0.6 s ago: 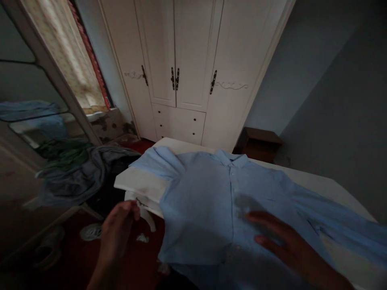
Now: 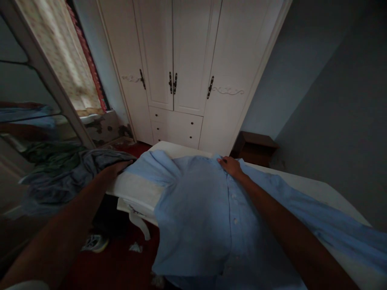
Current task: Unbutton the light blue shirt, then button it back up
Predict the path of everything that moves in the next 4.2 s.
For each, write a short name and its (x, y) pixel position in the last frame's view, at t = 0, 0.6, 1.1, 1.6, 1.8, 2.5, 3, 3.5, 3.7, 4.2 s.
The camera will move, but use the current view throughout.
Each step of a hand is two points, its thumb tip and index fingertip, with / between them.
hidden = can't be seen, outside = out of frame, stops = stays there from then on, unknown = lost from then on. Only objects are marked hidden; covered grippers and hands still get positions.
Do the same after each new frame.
light blue shirt: (225, 213) (223, 211) (221, 209) (217, 206) (217, 208) (223, 227) (230, 229) stops
right hand: (218, 159)/(221, 162) (217, 152)/(220, 154) (217, 153)/(224, 151) (205, 157)/(209, 150) (194, 159)/(195, 150) (198, 168)/(197, 163) (272, 175)/(272, 169) (291, 233)/(289, 230) (314, 240)/(323, 252) (309, 283)/(308, 285)

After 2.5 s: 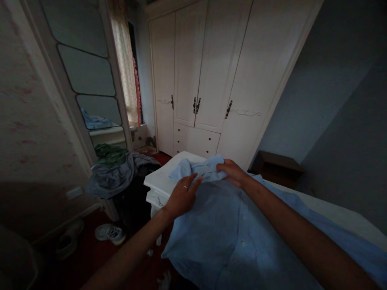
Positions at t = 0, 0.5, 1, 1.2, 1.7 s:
light blue shirt: (235, 226) (241, 231) stops
left hand: (191, 191)/(200, 177) (188, 179)/(189, 170) (196, 177)/(194, 174) (193, 180)/(194, 177) (193, 179)/(195, 175)
right hand: (216, 170)/(215, 167) (277, 181)/(277, 177) (297, 236)/(297, 237) (317, 243)/(328, 257) (315, 287)/outside

